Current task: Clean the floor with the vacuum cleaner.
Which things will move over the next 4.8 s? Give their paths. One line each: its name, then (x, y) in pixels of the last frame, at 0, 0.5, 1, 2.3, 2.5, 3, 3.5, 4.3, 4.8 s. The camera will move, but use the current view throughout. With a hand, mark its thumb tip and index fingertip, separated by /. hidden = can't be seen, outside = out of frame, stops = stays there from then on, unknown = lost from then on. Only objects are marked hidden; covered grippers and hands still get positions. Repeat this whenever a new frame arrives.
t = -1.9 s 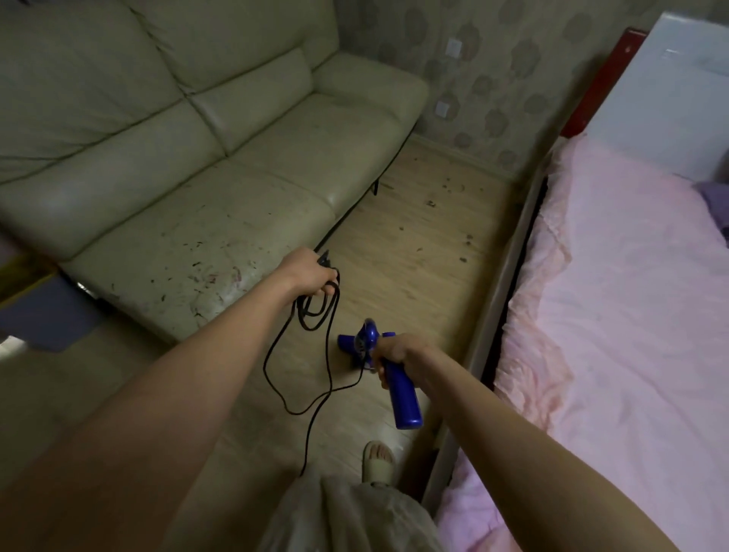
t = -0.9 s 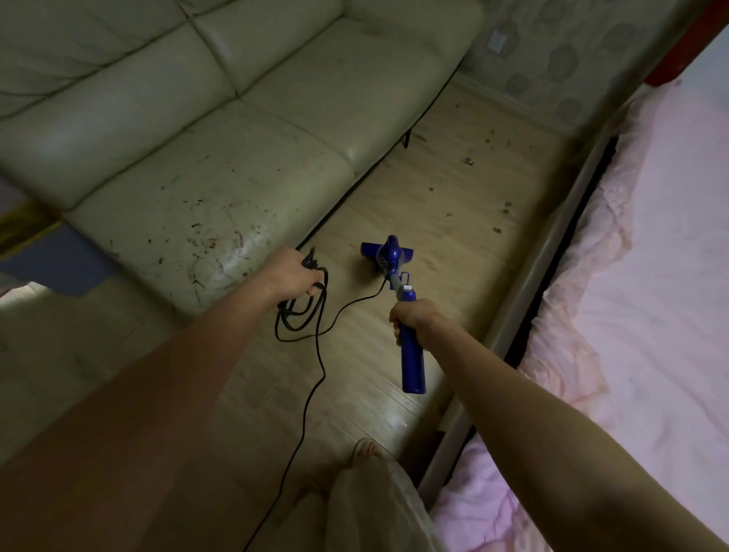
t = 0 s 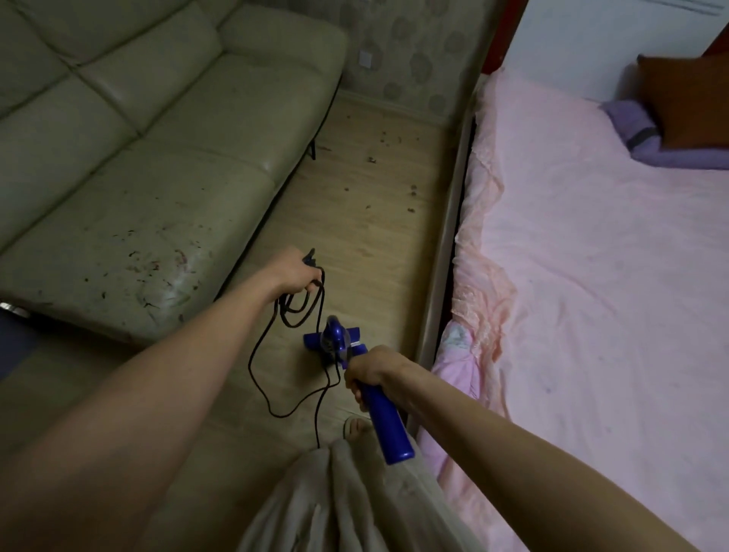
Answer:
blue stick vacuum cleaner: (345, 351) (346, 329) (335, 309) (328, 184) (316, 202) (304, 282) (292, 263) (312, 190) (291, 163)
coiled black power cord: (300, 302) (270, 308) (258, 283) (262, 208) (246, 216) (226, 267) (214, 279) (237, 197) (223, 143)
left hand: (323, 270)/(320, 281) (292, 275)/(287, 284) (275, 251)/(274, 261) (268, 186)/(262, 193) (258, 192)/(249, 196) (233, 232)/(240, 243) (222, 241)/(220, 251) (233, 170)/(241, 177) (222, 108)/(232, 121)
right hand: (349, 381)/(354, 372) (349, 361)/(353, 353) (342, 346)/(345, 342) (322, 211)/(327, 209) (315, 228)/(313, 225) (307, 303)/(312, 297) (283, 293)/(290, 284) (314, 213)/(315, 211) (279, 185)/(284, 183)

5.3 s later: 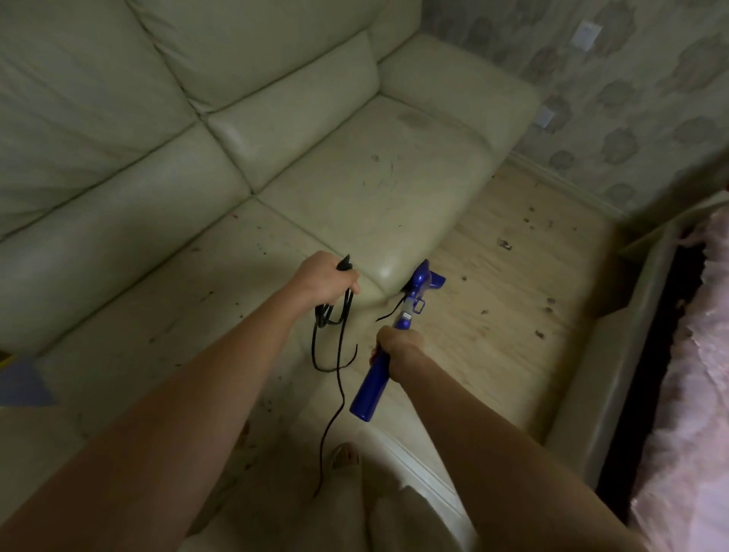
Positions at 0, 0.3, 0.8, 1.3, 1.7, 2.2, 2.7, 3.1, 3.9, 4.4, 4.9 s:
blue stick vacuum cleaner: (408, 313) (404, 307) (448, 382) (479, 391) (471, 321) (456, 311) (469, 335) (507, 496) (472, 466) (483, 530) outside
coiled black power cord: (333, 310) (326, 303) (402, 345) (432, 374) (413, 334) (411, 307) (415, 359) (449, 500) (420, 499) outside outside
left hand: (354, 275)/(359, 292) (350, 265)/(354, 280) (431, 302)/(437, 321) (467, 325)/(474, 352) (445, 293)/(447, 310) (441, 283)/(437, 289) (449, 334)/(444, 343) (485, 460)/(486, 473) (449, 474)/(447, 473) (438, 529)/(442, 543) outside
right hand: (376, 342)/(381, 340) (381, 338)/(387, 337) (454, 400)/(456, 388) (454, 421)/(466, 414) (446, 343)/(453, 345) (439, 341)/(446, 341) (450, 363)/(453, 363) (500, 540)/(494, 522) (461, 509)/(469, 500) outside outside

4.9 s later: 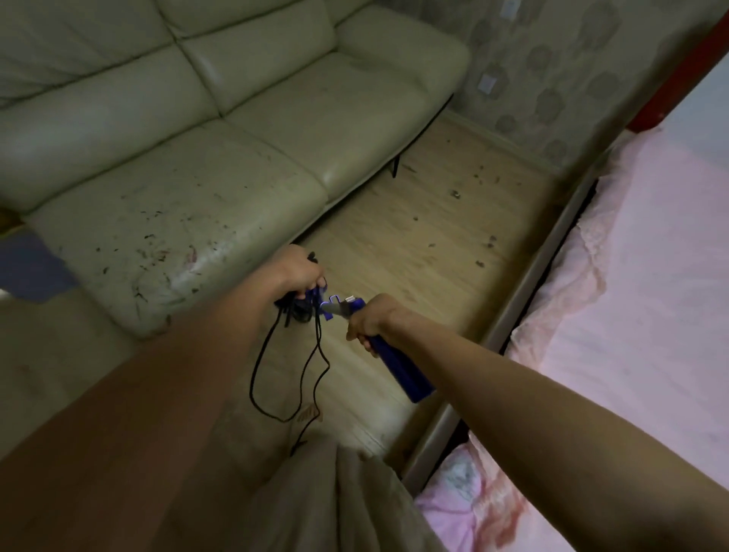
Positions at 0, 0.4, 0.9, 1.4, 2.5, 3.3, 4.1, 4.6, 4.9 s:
blue stick vacuum cleaner: (344, 307) (328, 294) (288, 313) (261, 328) (267, 348) (340, 379) (390, 245) (390, 204) (388, 204)
coiled black power cord: (296, 311) (268, 322) (227, 330) (184, 346) (159, 349) (264, 317) (324, 220) (319, 192) (332, 164)
left hand: (318, 271)/(324, 287) (284, 289)/(287, 297) (252, 283)/(258, 297) (207, 303)/(214, 314) (177, 307)/(180, 313) (292, 279)/(291, 292) (351, 191)/(351, 203) (345, 162)/(345, 178) (358, 134)/(356, 150)
right hand: (351, 338)/(357, 337) (338, 324)/(344, 324) (311, 335)/(306, 332) (283, 351)/(283, 350) (280, 383)/(288, 381) (357, 388)/(358, 390) (385, 259)/(392, 262) (382, 229)/(388, 232) (382, 226)/(389, 225)

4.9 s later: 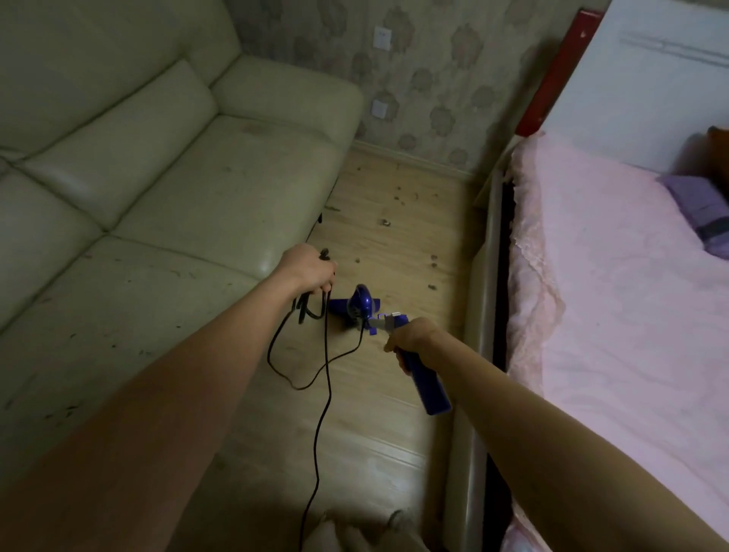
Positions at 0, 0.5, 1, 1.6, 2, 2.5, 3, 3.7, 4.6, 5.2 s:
blue stick vacuum cleaner: (385, 322) (391, 273) (399, 213) (398, 238) (388, 314) (388, 294) (389, 210) (387, 199) (398, 317) (393, 287)
coiled black power cord: (311, 305) (326, 265) (352, 227) (334, 252) (316, 273) (316, 264) (342, 223) (336, 221) (341, 282) (333, 275)
left hand: (333, 262)/(334, 278) (347, 227)/(345, 243) (361, 195)/(358, 211) (339, 219)/(343, 228) (326, 226)/(337, 240) (326, 222)/(336, 233) (351, 194)/(353, 202) (347, 196)/(341, 204) (362, 240)/(367, 252) (348, 233)/(355, 246)
right hand: (387, 351)/(395, 348) (387, 302)/(391, 302) (397, 236)/(399, 238) (398, 267)/(397, 262) (398, 334)/(395, 326) (390, 323)/(391, 318) (394, 236)/(393, 234) (395, 223)/(396, 227) (406, 330)/(409, 324) (387, 316)/(390, 310)

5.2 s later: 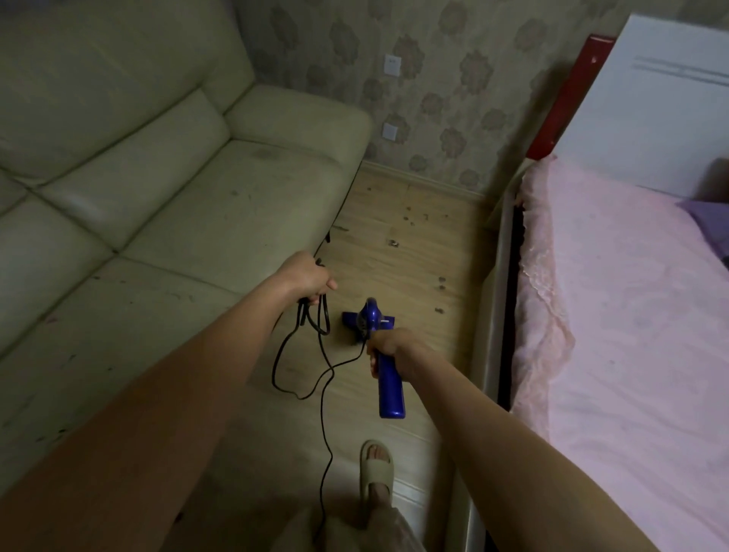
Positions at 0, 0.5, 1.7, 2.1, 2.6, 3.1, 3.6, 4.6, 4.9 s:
blue stick vacuum cleaner: (376, 324) (388, 252) (405, 278) (387, 367) (385, 362) (411, 287) (434, 245) (418, 318) (384, 367)
coiled black power cord: (312, 314) (338, 264) (335, 263) (320, 309) (314, 324) (345, 279) (377, 247) (352, 281) (326, 309)
left hand: (327, 273)/(334, 286) (349, 237)/(352, 245) (352, 233)/(353, 241) (343, 271)/(349, 285) (342, 284)/(345, 299) (365, 250)/(367, 259) (392, 216)/(395, 229) (373, 245)/(376, 256) (354, 273)/(354, 292)
right hand: (368, 355)/(373, 347) (378, 275)/(379, 274) (414, 306)/(418, 302) (390, 384)/(397, 377) (373, 389)/(384, 385) (397, 311)/(403, 310) (429, 271)/(435, 270) (420, 344)/(427, 344) (381, 379)/(392, 378)

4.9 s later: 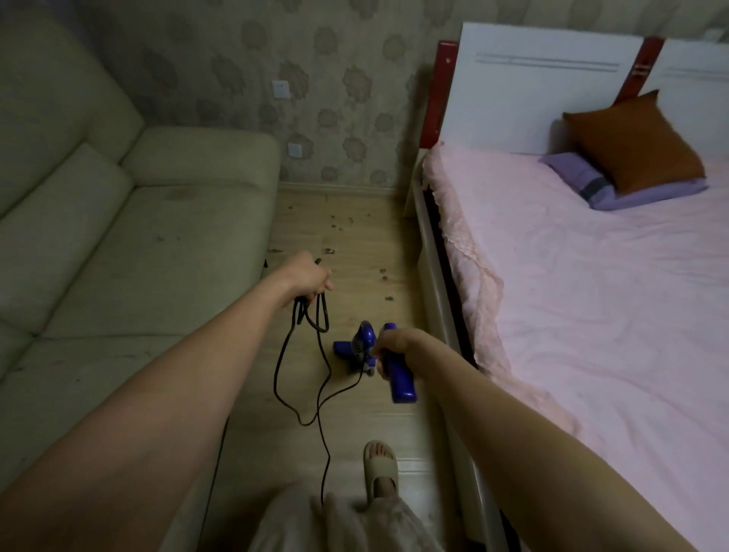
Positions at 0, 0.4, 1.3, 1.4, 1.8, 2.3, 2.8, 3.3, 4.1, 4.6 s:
blue stick vacuum cleaner: (374, 348) (358, 366) (393, 255) (398, 243) (406, 227) (410, 254) (389, 323) (395, 301) (415, 219) (422, 241)
coiled black power cord: (310, 311) (303, 328) (351, 255) (359, 245) (363, 233) (359, 240) (338, 277) (339, 276) (364, 246) (363, 249)
left hand: (327, 271)/(331, 288) (320, 285)/(326, 297) (364, 227)/(368, 235) (371, 217)/(374, 225) (370, 209)/(375, 216) (369, 211)/(372, 220) (356, 243)/(359, 255) (356, 242)/(360, 252) (370, 217)/(371, 230) (372, 224)/(375, 235)
right hand: (375, 358)/(383, 356) (342, 358)/(351, 357) (385, 277)/(392, 274) (391, 264)/(396, 264) (404, 248)/(410, 244) (416, 275)/(422, 273) (389, 354)/(394, 351) (388, 328)/(396, 323) (413, 239)/(418, 238) (426, 261)/(432, 261)

